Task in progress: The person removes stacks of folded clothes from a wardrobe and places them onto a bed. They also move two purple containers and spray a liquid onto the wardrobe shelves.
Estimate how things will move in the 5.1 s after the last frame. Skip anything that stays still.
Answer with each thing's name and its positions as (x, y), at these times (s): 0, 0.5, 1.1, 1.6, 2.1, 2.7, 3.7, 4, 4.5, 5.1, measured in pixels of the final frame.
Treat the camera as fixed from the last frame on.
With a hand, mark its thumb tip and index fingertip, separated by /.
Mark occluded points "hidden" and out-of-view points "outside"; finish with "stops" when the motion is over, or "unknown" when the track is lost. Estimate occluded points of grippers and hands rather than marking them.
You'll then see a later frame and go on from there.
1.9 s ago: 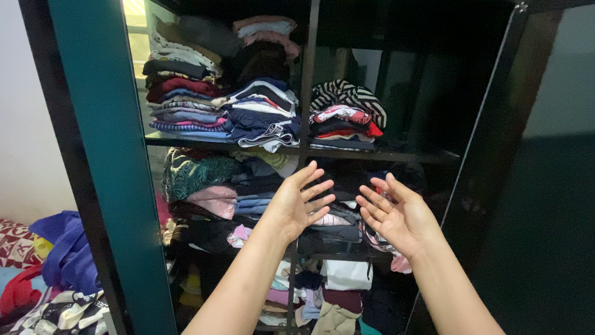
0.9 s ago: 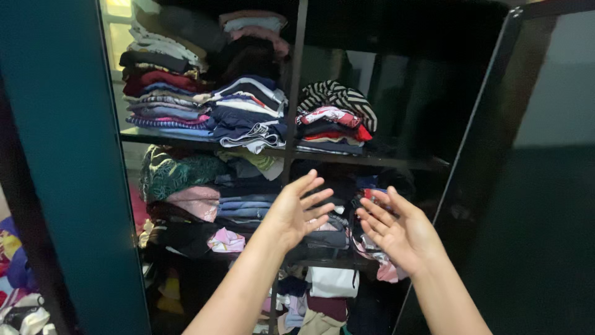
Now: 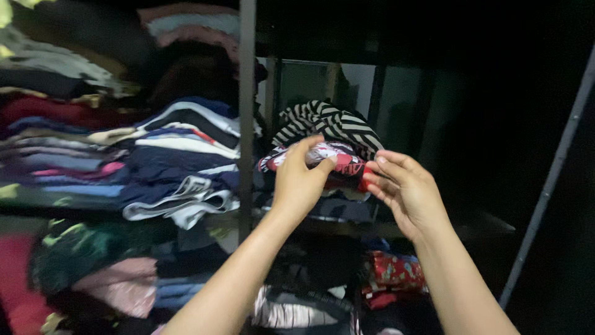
folded clothes stack with striped top: (325, 144) (333, 143) (339, 153) (336, 149) (343, 153) (350, 134) (531, 50) hidden hidden hidden
left hand: (331, 158)/(319, 136) (331, 165)/(341, 144) (308, 145)/(304, 137) (310, 118)/(302, 130) (327, 132)/(309, 147) (308, 116)/(315, 133) outside/(359, 16) unknown
right hand: (386, 160)/(380, 154) (362, 140)/(370, 121) (307, 132)/(304, 128) (350, 127)/(352, 140) (366, 136)/(378, 152) (382, 112)/(366, 127) outside unknown

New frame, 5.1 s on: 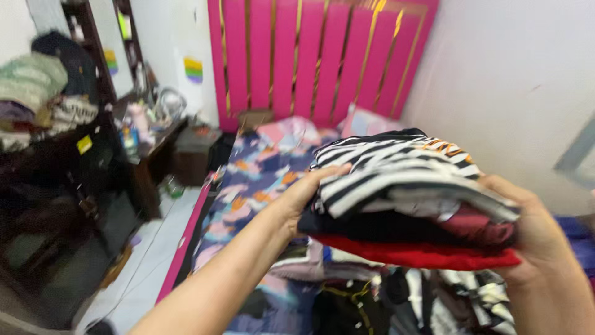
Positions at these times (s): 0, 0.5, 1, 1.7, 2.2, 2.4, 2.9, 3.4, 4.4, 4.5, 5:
folded clothes stack with striped top: (409, 200) (339, 235) (333, 309) (340, 305) (345, 302) stops
left hand: (350, 165)/(367, 174) (314, 220)/(320, 224) (321, 286)/(311, 290) (334, 277)/(303, 276) (428, 267)/(433, 275) (562, 292)/(569, 311) unknown
right hand: (480, 177)/(452, 169) (359, 239)/(362, 217) (352, 298)/(357, 292) (372, 299)/(386, 297) (444, 300)/(448, 287) outside unknown

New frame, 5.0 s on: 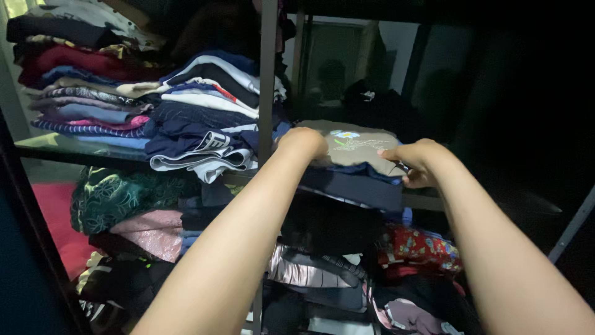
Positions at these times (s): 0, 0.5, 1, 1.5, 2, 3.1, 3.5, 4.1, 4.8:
folded clothes stack with tan top: (353, 163) (355, 162) (364, 128) (355, 168) (395, 154) hidden hidden hidden hidden
left hand: (319, 151)/(311, 142) (335, 116)/(338, 114) (328, 84)/(331, 85) (320, 152)/(308, 136) (341, 130)/(319, 130) unknown
right hand: (381, 154)/(395, 167) (392, 153)/(403, 142) (408, 120)/(404, 117) (377, 165)/(439, 148) (442, 140)/(419, 147) unknown

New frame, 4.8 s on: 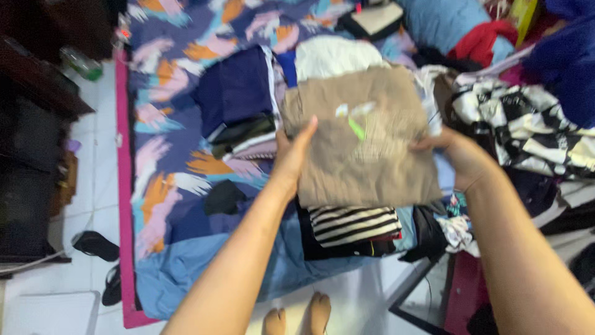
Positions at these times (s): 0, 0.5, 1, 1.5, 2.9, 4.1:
folded clothes stack with tan top: (363, 140) (362, 176) (379, 183) hidden hidden hidden
left hand: (312, 127)/(294, 125) (327, 167)/(297, 172) (386, 146)/(342, 143) unknown
right hand: (414, 148)/(399, 142) (403, 176)/(405, 178) (490, 172)/(498, 152) unknown

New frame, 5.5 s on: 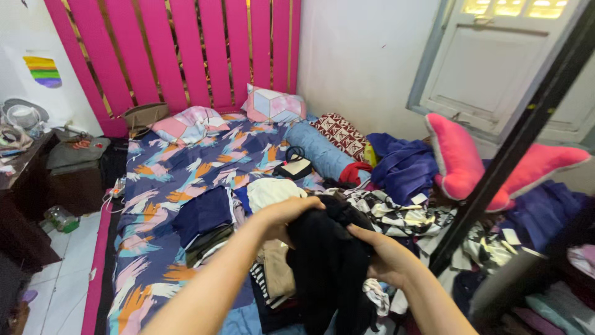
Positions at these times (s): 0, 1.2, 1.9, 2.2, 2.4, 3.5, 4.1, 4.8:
left hand: (322, 207)/(315, 211) (515, 75)/(539, 84) outside outside outside outside outside outside
right hand: (352, 228)/(341, 235) (524, 148)/(499, 133) outside outside outside outside outside outside

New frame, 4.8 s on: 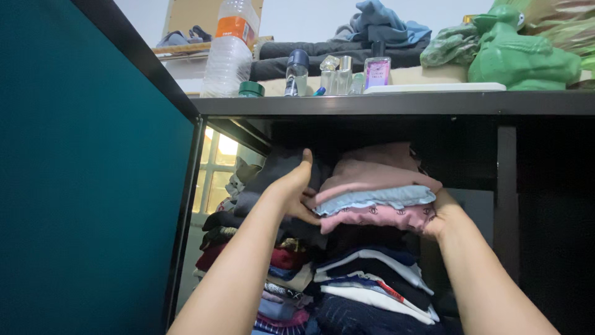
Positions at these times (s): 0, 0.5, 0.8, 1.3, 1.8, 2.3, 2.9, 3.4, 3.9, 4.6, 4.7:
folded pink and light blue clothes stack: (377, 194) (372, 186) (372, 186) (379, 176) (357, 288) (349, 306) outside hidden hidden hidden hidden
left hand: (309, 149)/(312, 189) (329, 153)/(349, 184) (330, 157)/(346, 177) (320, 144)/(338, 150) (291, 264)/(309, 275) (290, 296)/(315, 316) unknown
right hand: (424, 181)/(403, 183) (414, 169)/(398, 172) (421, 167)/(407, 170) (468, 147)/(442, 142) (437, 280)/(471, 234) (436, 305)/(451, 245) unknown

